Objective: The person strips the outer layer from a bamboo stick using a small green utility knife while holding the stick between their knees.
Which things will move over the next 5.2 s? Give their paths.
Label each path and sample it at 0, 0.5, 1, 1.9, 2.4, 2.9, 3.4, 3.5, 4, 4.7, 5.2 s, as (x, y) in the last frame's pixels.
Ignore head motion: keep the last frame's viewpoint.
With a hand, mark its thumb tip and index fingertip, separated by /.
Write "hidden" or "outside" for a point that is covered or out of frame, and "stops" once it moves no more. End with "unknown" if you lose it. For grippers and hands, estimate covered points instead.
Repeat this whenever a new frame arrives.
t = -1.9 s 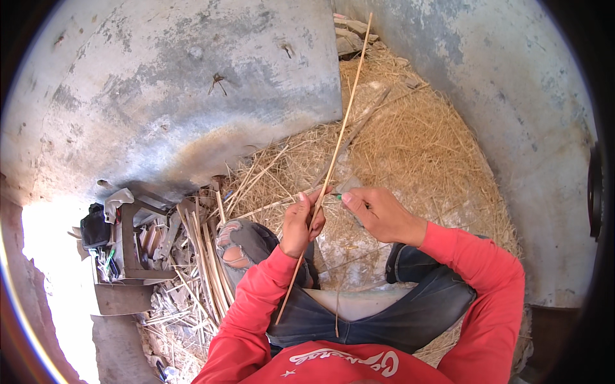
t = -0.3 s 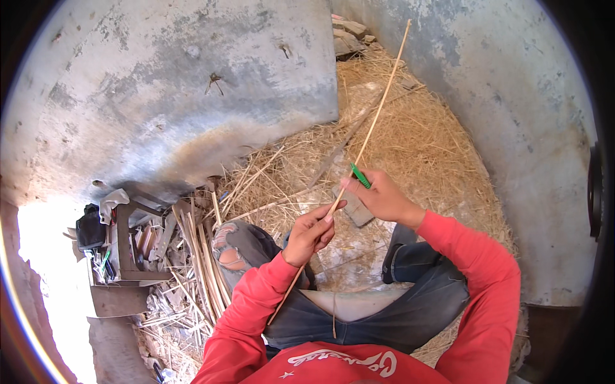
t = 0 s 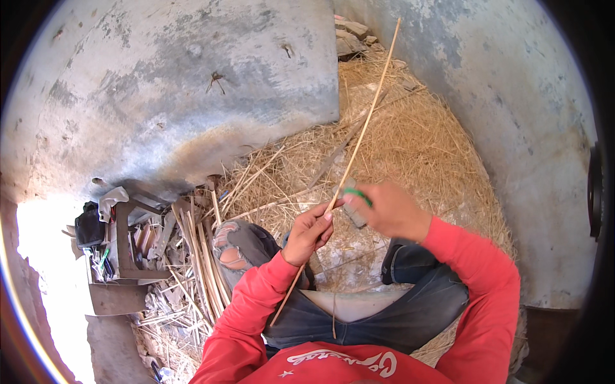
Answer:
long thin bamboo stick: (346, 174) (345, 180) (387, 211) (347, 183) (342, 188) (355, 187) (348, 185) (346, 183) (341, 183) (337, 181) (333, 183)
green utility knife: (357, 195) (344, 209) (346, 208) (350, 206) (367, 163) (371, 157) (376, 150) (352, 195) (339, 212) (343, 200) (334, 217)
left hand: (329, 214)/(341, 202) (327, 218)/(338, 205) (348, 256)/(360, 243) (336, 222)/(340, 207) (332, 227)/(333, 209) (338, 230)/(344, 215) (333, 226)/(338, 213) (333, 224)/(338, 210) (332, 225)/(330, 209) (331, 224)/(327, 206) (330, 223)/(326, 204)
right hand: (348, 197)/(360, 201) (342, 204)/(352, 197) (468, 101)/(466, 123) (347, 205)/(357, 202) (360, 166)/(363, 164) (438, 117)/(436, 125) (361, 167)/(368, 168) (350, 191)/(358, 188) (338, 208)/(349, 204) (340, 200)/(352, 200) (328, 223)/(339, 217)

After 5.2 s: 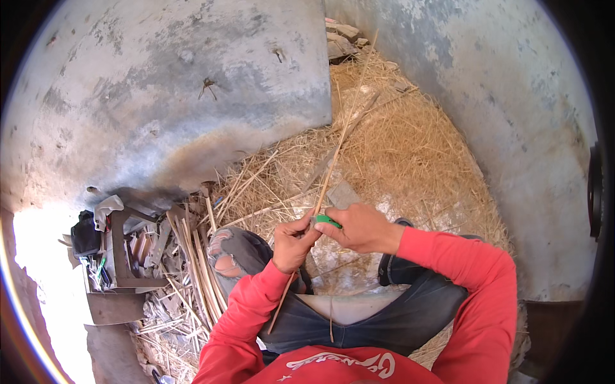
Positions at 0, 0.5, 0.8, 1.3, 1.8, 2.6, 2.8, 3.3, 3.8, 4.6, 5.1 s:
long thin bamboo stick: (325, 187) (375, 214) (376, 215) (352, 214) (324, 215) (318, 218) (325, 227) (331, 227) (326, 230) (332, 228) (327, 225)
green utility knife: (328, 221) (412, 150) (448, 115) (396, 143) (349, 198) (338, 206) (385, 133) (395, 133) (376, 155) (394, 132) (417, 128)
left hand: (323, 227)/(319, 209) (348, 261)/(352, 245) (349, 252)/(359, 247) (340, 229)/(353, 224) (325, 217)/(335, 208) (317, 217)/(331, 211) (322, 226)/(336, 219) (329, 230)/(340, 223) (327, 232)/(335, 223) (332, 230)/(341, 220) (327, 232)/(336, 220)
right hand: (321, 227)/(332, 220) (459, 99)/(449, 113) (440, 101)/(436, 115) (378, 140)/(384, 163) (339, 207)/(351, 205) (332, 208)/(341, 202) (368, 144)/(373, 151) (378, 141)/(385, 146) (368, 159)/(373, 161) (384, 133)/(393, 142) (396, 127)/(401, 126)

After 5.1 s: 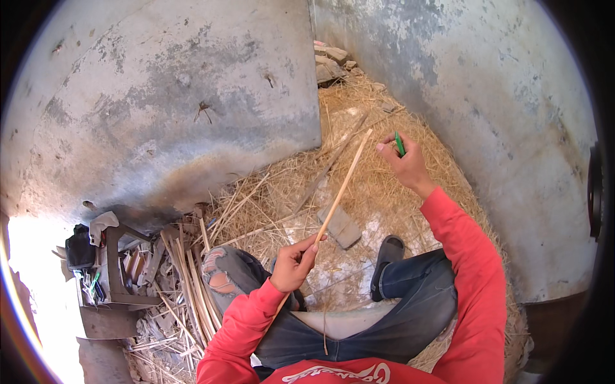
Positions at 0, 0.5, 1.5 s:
green utility knife: (400, 146) (396, 152) (353, 184)
right hand: (380, 146)/(384, 146) (375, 147)/(375, 154) (343, 189)/(353, 195)

